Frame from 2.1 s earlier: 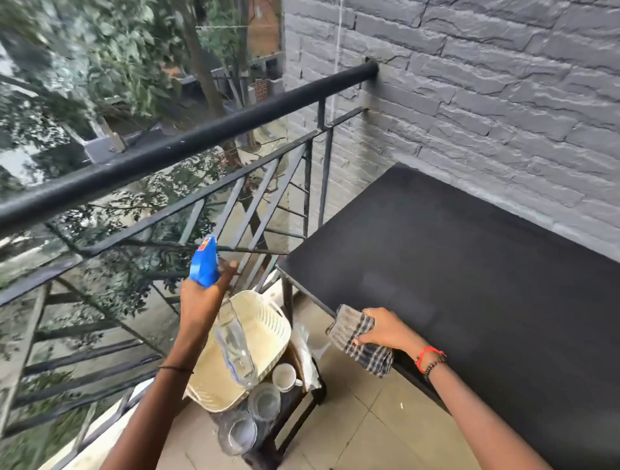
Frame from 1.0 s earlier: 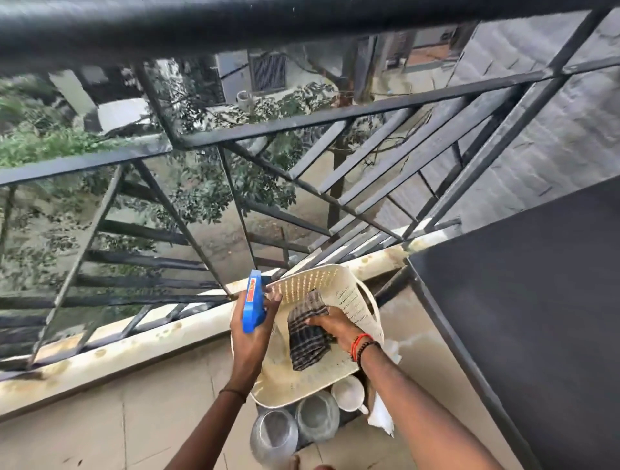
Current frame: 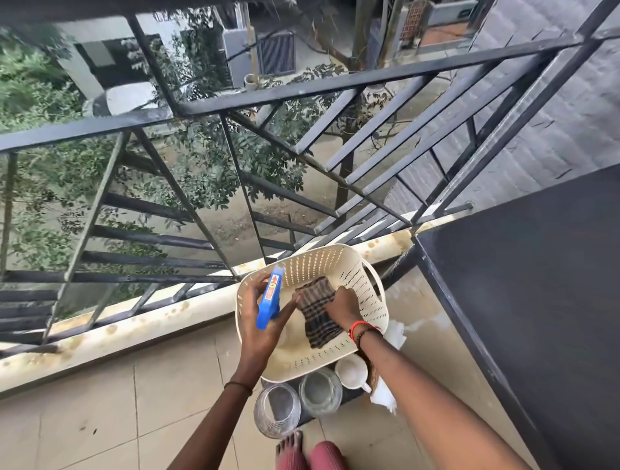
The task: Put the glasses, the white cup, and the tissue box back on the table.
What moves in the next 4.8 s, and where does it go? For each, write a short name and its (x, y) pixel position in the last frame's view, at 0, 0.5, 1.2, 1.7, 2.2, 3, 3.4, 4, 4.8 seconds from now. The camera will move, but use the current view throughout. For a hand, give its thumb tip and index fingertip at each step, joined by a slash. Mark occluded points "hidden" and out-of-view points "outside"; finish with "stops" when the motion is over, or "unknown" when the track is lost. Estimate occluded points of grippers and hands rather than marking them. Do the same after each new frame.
clear patterned glass mug: (277, 410) (277, 410) (277, 410) (279, 408) (273, 421) (395, 362) (568, 402) outside outside
clear glass mug: (321, 392) (321, 392) (321, 392) (320, 390) (321, 404) (517, 425) outside outside outside
left hand: (296, 299)/(274, 274) (297, 316)/(259, 283) (258, 409)/(242, 404) (267, 424)/(265, 422) (254, 438)/(259, 446) (390, 423)/(362, 370) unknown
right hand: (337, 302)/(337, 299) (335, 307)/(334, 296) (340, 402)/(349, 402) (334, 400)/(340, 388) (338, 416)/(339, 401) outside outside outside outside

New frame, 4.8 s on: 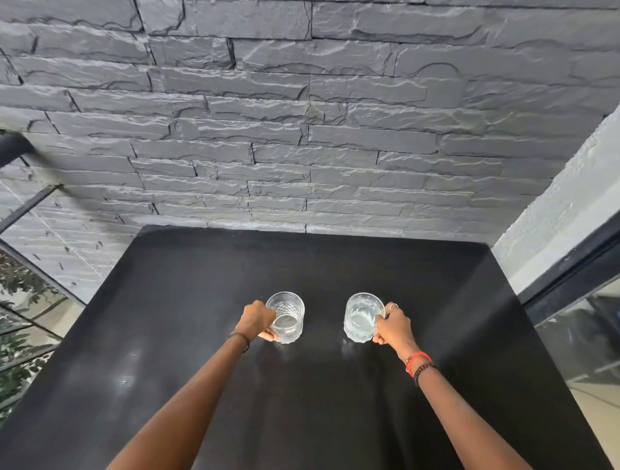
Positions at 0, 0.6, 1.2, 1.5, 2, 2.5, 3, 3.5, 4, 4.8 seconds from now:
white cup: outside outside outside outside outside outside outside outside outside (270, 437)
wooden holder with white tissues: outside outside outside outside outside outside outside outside outside (351, 422)
left hand: (264, 319)/(271, 326) (277, 301)/(268, 330) (88, 418)/(79, 450) outside outside outside outside outside outside (252, 442)/(256, 456)
right hand: (384, 320)/(385, 319) (373, 305)/(385, 320) (186, 367)/(218, 382) outside outside outside outside outside outside (342, 420)/(361, 400)

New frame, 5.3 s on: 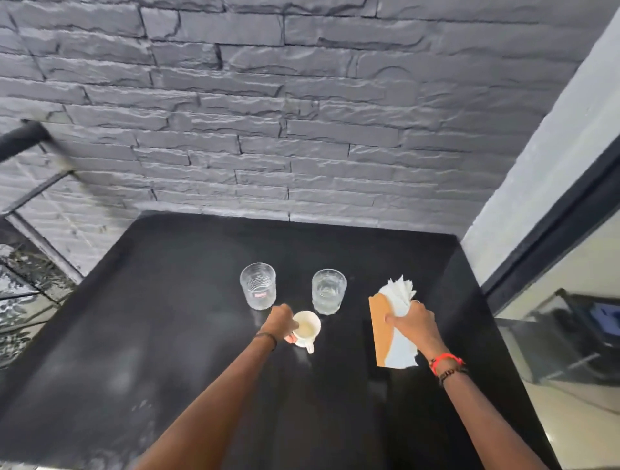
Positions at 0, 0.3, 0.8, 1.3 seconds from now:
white cup: (305, 328) (311, 325) (301, 340) (290, 340)
wooden holder with white tissues: (393, 325) (414, 309) (432, 303) (432, 309)
left hand: (294, 322)/(291, 327) (296, 323)/(299, 328) (286, 332)/(292, 340) (282, 332)/(276, 341)
right hand: (388, 317)/(403, 316) (408, 301)/(422, 299) (425, 293)/(439, 292) (424, 300)/(441, 298)

